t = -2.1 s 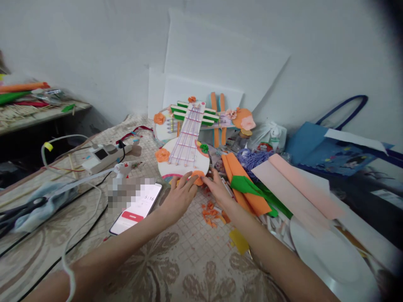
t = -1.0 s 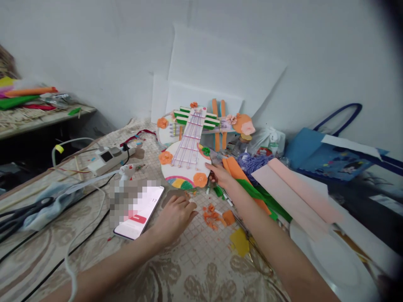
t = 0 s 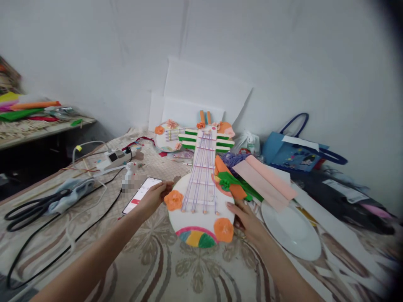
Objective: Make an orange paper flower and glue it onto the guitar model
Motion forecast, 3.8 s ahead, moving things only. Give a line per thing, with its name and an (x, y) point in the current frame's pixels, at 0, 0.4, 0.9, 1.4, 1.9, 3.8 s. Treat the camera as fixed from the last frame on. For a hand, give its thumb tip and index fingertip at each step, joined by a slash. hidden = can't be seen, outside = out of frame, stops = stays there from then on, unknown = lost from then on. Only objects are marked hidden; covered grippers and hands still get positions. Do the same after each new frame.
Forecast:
white guitar model with green crossbars: (201, 191) (211, 196) (209, 205) (220, 201) (218, 192) (224, 171)
left hand: (170, 185)/(173, 185) (172, 186)/(174, 185) (186, 164)/(184, 156) (194, 170)/(194, 168) (189, 178)/(188, 190) (189, 185)/(190, 182)
right hand: (227, 203)/(224, 202) (237, 212)/(232, 207) (240, 222)/(234, 215) (249, 215)/(243, 212) (245, 208)/(244, 211) (250, 190)/(244, 188)

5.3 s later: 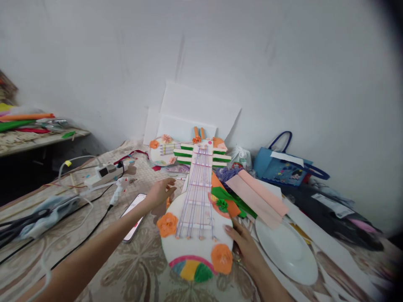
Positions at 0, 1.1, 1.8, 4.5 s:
white guitar model with green crossbars: (197, 214) (207, 182) (232, 162) (180, 177)
left hand: (176, 189)/(177, 184) (180, 214)/(187, 225) (174, 214)/(169, 227) (185, 232)/(185, 231)
right hand: (225, 226)/(220, 215) (232, 199)/(230, 203) (257, 185)/(255, 190) (196, 186)/(196, 182)

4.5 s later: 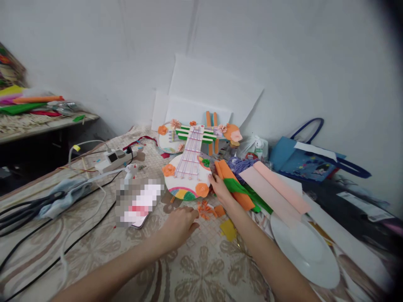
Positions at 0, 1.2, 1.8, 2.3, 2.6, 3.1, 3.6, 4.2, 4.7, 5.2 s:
small orange paper strip: (214, 213) (214, 213) (214, 213) (214, 213) (214, 213) (214, 213) (214, 213) (217, 219) (230, 219) (246, 219)
left hand: (196, 225)/(196, 223) (220, 247)/(213, 248) (218, 247)/(211, 245) (220, 231)/(218, 231) (215, 228)/(216, 234) (210, 226)/(213, 230) (202, 232)/(202, 239) (212, 214)/(212, 215) (216, 215)/(215, 217) (221, 241)/(222, 240)
right hand: (207, 176)/(206, 172) (217, 214)/(218, 214) (227, 210)/(228, 215) (228, 212)/(229, 218) (225, 214)/(223, 219) (228, 223)/(224, 225) (240, 211)/(240, 215) (238, 215)/(238, 223) (245, 211)/(245, 214) (241, 217)/(239, 218)

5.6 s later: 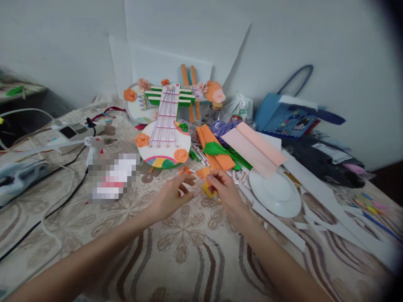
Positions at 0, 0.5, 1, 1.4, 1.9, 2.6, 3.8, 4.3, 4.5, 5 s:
small orange paper strip: (208, 187) (193, 191) (194, 200) (194, 202) (194, 203) (193, 204) (192, 205) (191, 205) (190, 205) (192, 202)
left hand: (195, 194)/(197, 182) (195, 187)/(189, 193) (194, 194)/(192, 197) (195, 195)/(193, 197) (195, 196)/(193, 197) (195, 197)/(193, 198) (194, 196)/(193, 200) (194, 196)/(193, 197) stops
right hand: (208, 176)/(210, 180) (200, 181)/(197, 188) (197, 193)/(198, 190) (198, 195)/(198, 190) (198, 197)/(197, 193) (198, 197)/(196, 194) (197, 196)/(197, 200) (198, 199)/(196, 197) stops

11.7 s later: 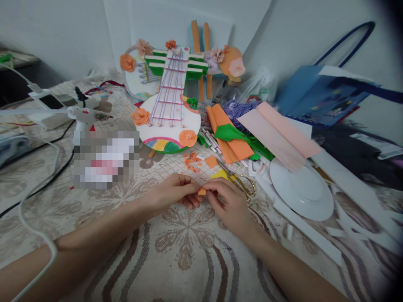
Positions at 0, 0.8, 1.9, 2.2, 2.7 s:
small orange paper strip: (201, 192) (204, 183) (204, 184) (204, 190) (202, 191)

